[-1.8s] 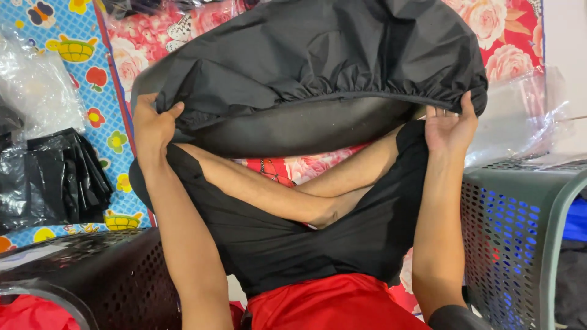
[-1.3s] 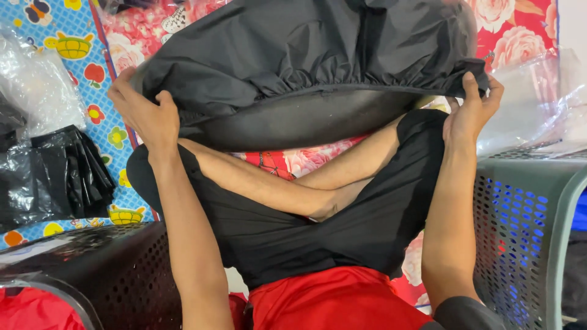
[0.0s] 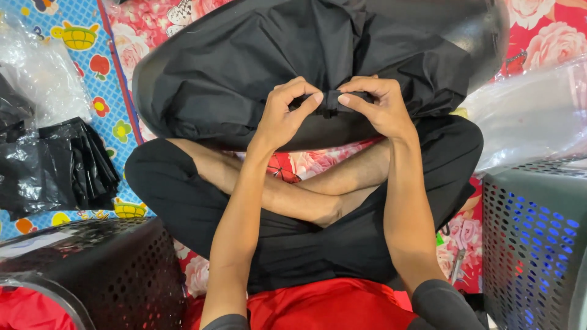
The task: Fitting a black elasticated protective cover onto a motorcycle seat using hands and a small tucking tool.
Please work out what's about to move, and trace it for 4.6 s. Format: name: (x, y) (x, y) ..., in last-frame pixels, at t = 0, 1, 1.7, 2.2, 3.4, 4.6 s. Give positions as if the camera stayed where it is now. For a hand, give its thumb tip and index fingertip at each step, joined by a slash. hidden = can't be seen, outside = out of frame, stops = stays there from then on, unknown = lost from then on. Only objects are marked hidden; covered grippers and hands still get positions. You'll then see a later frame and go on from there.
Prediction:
black elasticated seat cover: (307, 66) (308, 74) (311, 74) (310, 73) (314, 71) (315, 76)
left hand: (320, 95)/(324, 102) (312, 82)/(317, 104) (327, 105)/(326, 93) (310, 95)/(310, 107) (323, 97)/(306, 115) (321, 96)/(318, 107)
right hand: (339, 97)/(338, 93) (340, 98)/(337, 99) (339, 100)/(337, 89) (345, 95)/(357, 103) (348, 88)/(351, 91) (463, 216)/(462, 212)

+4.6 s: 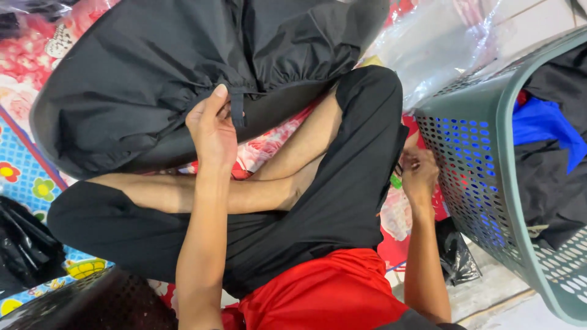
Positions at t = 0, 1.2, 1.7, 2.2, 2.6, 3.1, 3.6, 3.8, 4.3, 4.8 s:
black elasticated seat cover: (206, 69) (197, 72) (202, 70) (199, 72) (202, 71) (200, 69) (195, 70) (200, 67) (213, 64) (177, 78)
green lighter: (396, 181) (364, 136) (277, 127) (273, 121) (275, 124) (261, 146) (318, 166) (340, 173) (391, 190) (391, 190)
left hand: (222, 88)/(223, 100) (239, 94)/(239, 95) (248, 96)/(245, 98) (249, 98)/(246, 102) (249, 98)/(246, 101) (249, 97)/(245, 99) (234, 94)/(237, 98) (229, 90)/(238, 100) (223, 93)/(228, 103) (244, 119)/(209, 134)
right hand: (408, 158)/(406, 155) (356, 127)/(366, 112) (270, 101)/(263, 131) (277, 96)/(260, 123) (286, 93)/(263, 122) (247, 141)/(258, 105) (421, 147)/(420, 142) (398, 169)/(399, 167) (280, 90)/(281, 75) (294, 80)/(289, 81)

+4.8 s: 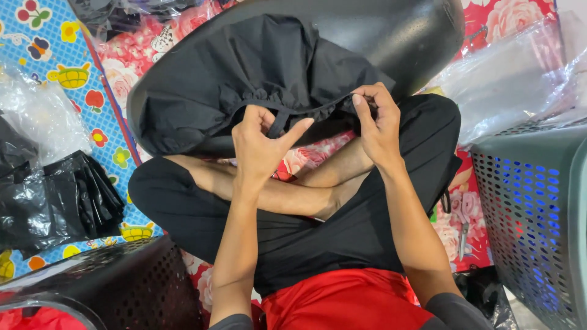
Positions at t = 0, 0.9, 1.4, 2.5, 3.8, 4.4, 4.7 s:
black elasticated seat cover: (257, 78) (252, 93) (247, 94) (248, 99) (252, 93) (244, 90) (247, 90)
left hand: (306, 122)/(272, 130) (284, 123)/(284, 122) (256, 109)/(258, 122) (270, 118)/(274, 119) (276, 121)/(265, 110) (336, 135)/(329, 105) (303, 117)/(303, 113)
right hand: (356, 95)/(351, 95) (360, 114)/(360, 104) (381, 106)/(379, 104) (401, 100)/(409, 109) (398, 99)/(409, 112) (359, 117)/(360, 116) (375, 103)/(375, 112)

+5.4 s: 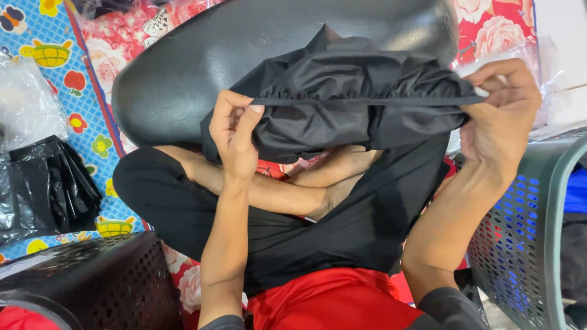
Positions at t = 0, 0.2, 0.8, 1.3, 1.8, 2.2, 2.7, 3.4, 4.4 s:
black elasticated seat cover: (339, 99) (338, 98) (325, 108) (327, 111) (329, 104) (329, 108) (332, 104) (310, 106) (312, 104)
left hand: (257, 110)/(252, 111) (256, 107)/(245, 97) (261, 100)/(265, 115) (273, 111)/(274, 121) (255, 115)/(249, 116) (241, 104)/(241, 118) (248, 99)/(242, 118) (285, 105)/(297, 84) (287, 125)/(325, 114)
right hand: (459, 97)/(487, 76) (428, 111)/(453, 88) (425, 106)/(424, 126) (423, 108)/(418, 125) (422, 115)/(433, 121) (428, 110)/(428, 127) (421, 115)/(423, 131) (339, 198)/(349, 186) (305, 177)/(327, 129)

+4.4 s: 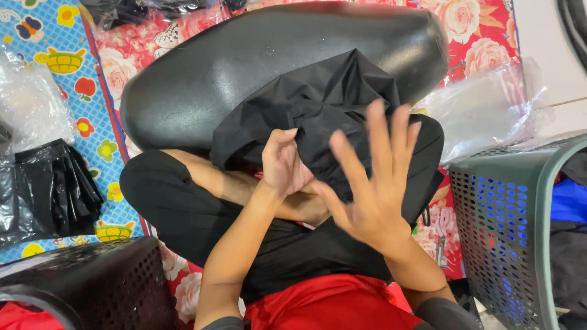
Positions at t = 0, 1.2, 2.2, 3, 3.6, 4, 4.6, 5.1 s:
black elasticated seat cover: (316, 112) (317, 128) (322, 116) (343, 121) (340, 146) (327, 143) (329, 143) (342, 140)
left hand: (292, 131)/(328, 121) (253, 116)/(304, 124) (305, 166)/(307, 126) (245, 108)/(224, 118) (240, 107)/(243, 109) (228, 81)/(233, 100) (225, 80)/(227, 102) (258, 108)/(259, 94)
right hand: (310, 178)/(333, 133) (281, 286)/(266, 252) (401, 142)/(421, 146) (457, 100)/(452, 103) (427, 125)/(430, 108) (393, 129)/(391, 112) (411, 115)/(407, 124) (417, 112)/(423, 105)

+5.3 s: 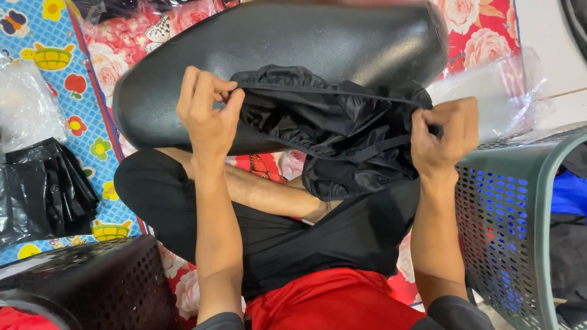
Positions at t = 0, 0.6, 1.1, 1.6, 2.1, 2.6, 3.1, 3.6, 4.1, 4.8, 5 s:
black elasticated seat cover: (339, 128) (338, 116) (340, 118) (319, 113) (334, 96) (339, 96) (333, 92) (336, 87) stops
left hand: (233, 90)/(228, 89) (175, 83)/(180, 99) (319, 147)/(310, 87) (292, 94)/(289, 94) (290, 103)/(288, 103) (304, 102)/(289, 83) (342, 110)/(347, 115) (346, 118)/(348, 112) (349, 122)/(349, 114) (347, 118)/(350, 119) (346, 116)/(351, 117)
right hand: (426, 110)/(430, 119) (447, 143)/(426, 156) (370, 113)/(386, 113) (367, 115)/(367, 111) (412, 101)/(417, 93) (398, 107)/(405, 96) (409, 113)/(415, 104) (362, 115)/(370, 108) (371, 106)/(369, 105) (374, 119)/(374, 117) (370, 121)/(372, 120)

